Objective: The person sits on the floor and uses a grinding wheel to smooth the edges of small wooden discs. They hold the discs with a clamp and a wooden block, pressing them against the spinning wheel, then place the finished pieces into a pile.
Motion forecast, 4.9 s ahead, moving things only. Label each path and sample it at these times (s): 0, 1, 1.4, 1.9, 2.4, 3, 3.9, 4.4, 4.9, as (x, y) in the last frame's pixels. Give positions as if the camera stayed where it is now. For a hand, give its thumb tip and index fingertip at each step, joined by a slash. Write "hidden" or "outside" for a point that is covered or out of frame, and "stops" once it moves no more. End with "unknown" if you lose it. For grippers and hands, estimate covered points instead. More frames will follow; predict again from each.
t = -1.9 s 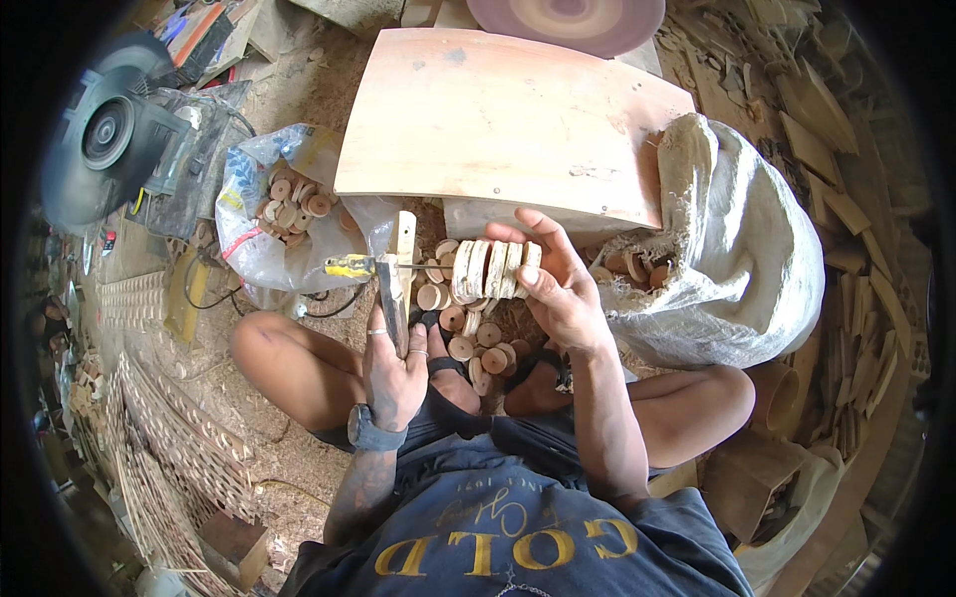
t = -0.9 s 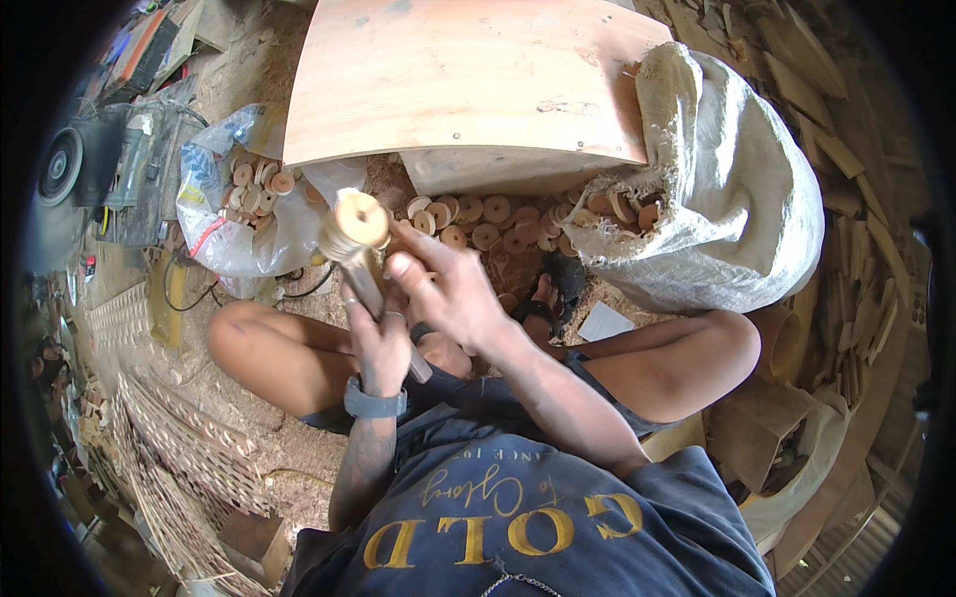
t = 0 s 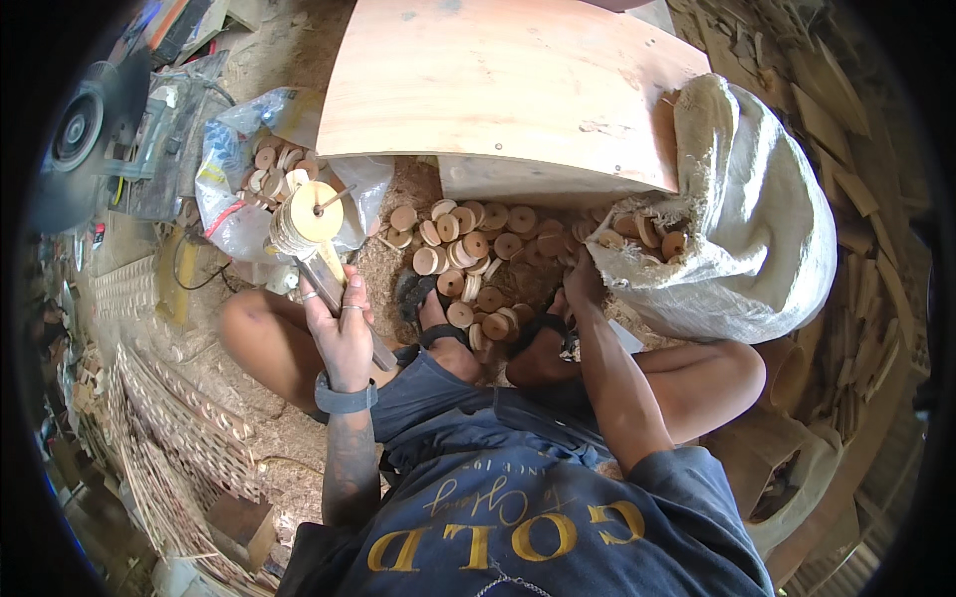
dark clamp bar with yellow-handled spindle: (323, 281) (328, 274) (325, 275) (344, 265) (384, 235) (423, 232) (452, 188) (449, 206) (428, 177)
light wooden stick with hole: (333, 260) (345, 254) (341, 257) (357, 242) (398, 183) (446, 224) (676, 113) (740, 181) (646, 152)
stack of wooden discs: (308, 216) (328, 213) (326, 215) (364, 209) (431, 208) (442, 176) (485, 136) (469, 144) (452, 118)
stack of wooden discs: hidden hidden (545, 245) (510, 238) (564, 236) (522, 176) (562, 145) (530, 144) (529, 112)
left hand: (356, 276)/(322, 252) (368, 278)/(337, 251) (365, 280)/(339, 255) (383, 275)/(351, 245) (412, 276)/(370, 229) (465, 267)/(435, 216) (484, 244)/(482, 196) (477, 258)/(477, 226) (466, 226)/(444, 167)
right hand: (563, 263)/(576, 244) (511, 257)/(506, 233) (531, 250)/(539, 227) (505, 248)/(502, 224) (548, 258)/(550, 193) (535, 231)/(525, 183) (600, 213)/(654, 132) (652, 183)/(673, 136) (628, 168)/(613, 141)

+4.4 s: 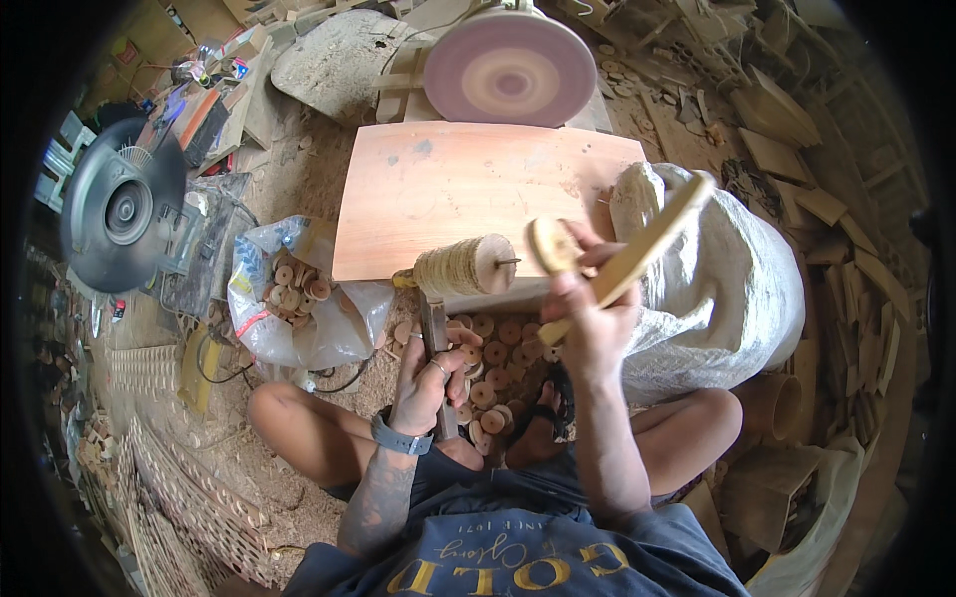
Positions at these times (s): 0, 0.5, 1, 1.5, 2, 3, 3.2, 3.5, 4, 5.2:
dark clamp bar with yellow-handled spindle: (433, 318) (416, 297) (418, 287) (418, 272) (443, 220) (519, 129) stops
light wooden stick with hole: (630, 257) (567, 255) (565, 299) (554, 281) (570, 253) (600, 133) stops
stack of wooden discs: (444, 270) (429, 251) (444, 246) (443, 232) (476, 189) (541, 111) stops
stack of wooden discs: (488, 264) (485, 239) (503, 242) (498, 225) (531, 189) (577, 110) stops
left hand: (457, 356)/(456, 332) (447, 332)/(428, 289) (450, 329)/(424, 277) (448, 312)/(416, 264) (465, 261)/(434, 218) (525, 137)/(523, 136) (526, 137)/(526, 140) (526, 137)/(524, 143) (522, 138)/(514, 141) (524, 129)/(526, 153)
right hand: (554, 280)/(578, 239) (550, 272)/(544, 252) (587, 283)/(533, 293) (574, 260)/(526, 282) (585, 228)/(540, 225) (602, 135)/(598, 147) (590, 140)/(599, 155) (584, 157)/(602, 157) (591, 165)/(602, 159) (598, 164)/(604, 156)

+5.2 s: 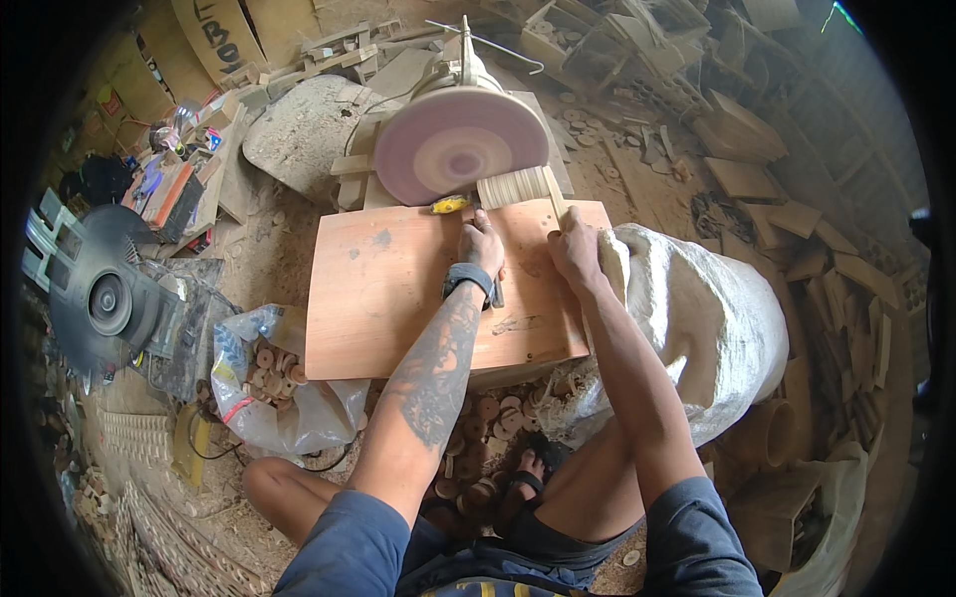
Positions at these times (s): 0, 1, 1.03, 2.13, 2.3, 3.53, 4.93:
left hand: (482, 207)/(487, 229) (498, 215)/(487, 232) stops

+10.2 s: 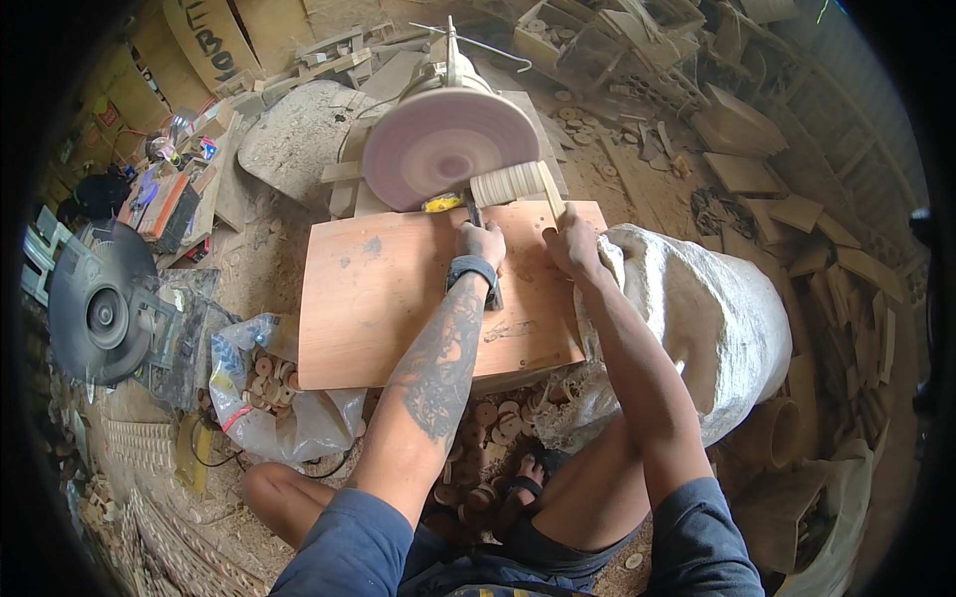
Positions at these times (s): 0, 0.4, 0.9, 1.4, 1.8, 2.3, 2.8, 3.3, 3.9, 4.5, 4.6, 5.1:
dark clamp bar with yellow-handled spindle: (474, 213) (472, 214) (472, 213) (473, 214) (461, 214) (468, 209) (465, 216) (466, 217) (473, 209) (500, 216) stops
light wooden stick with hole: (553, 197) (553, 197) (553, 196) (552, 195) (549, 193) (551, 199) (546, 201) (545, 197) (555, 198) (578, 192) stops
stack of wooden discs: (490, 187) (489, 187) (489, 187) (488, 187) (479, 188) (491, 194) (487, 195) (486, 195) (497, 193) (513, 191) (512, 191) (507, 187)
stack of wooden discs: (524, 179) (523, 179) (523, 178) (522, 178) (516, 177) (526, 188) (521, 187) (520, 187) (530, 186) (546, 181) (544, 180) (539, 175)
left hand: (492, 219)/(484, 233) (493, 220)/(485, 233) (492, 220)/(486, 235) (489, 221)/(483, 234) (467, 219)/(483, 225) (473, 209)/(482, 229) (465, 204)/(482, 237) (467, 206)/(484, 234) (480, 202)/(493, 233) (523, 217)/(522, 236) stops
right hand: (549, 230)/(561, 216) (549, 230)/(562, 219) (549, 230)/(562, 219) (548, 226)/(561, 214) (559, 199)/(545, 216) (557, 208)/(551, 239) (546, 205)/(550, 234) (545, 205)/(551, 238) (552, 205)/(555, 239) (565, 218)/(580, 217) (564, 218)/(579, 219) (563, 210)/(574, 207)

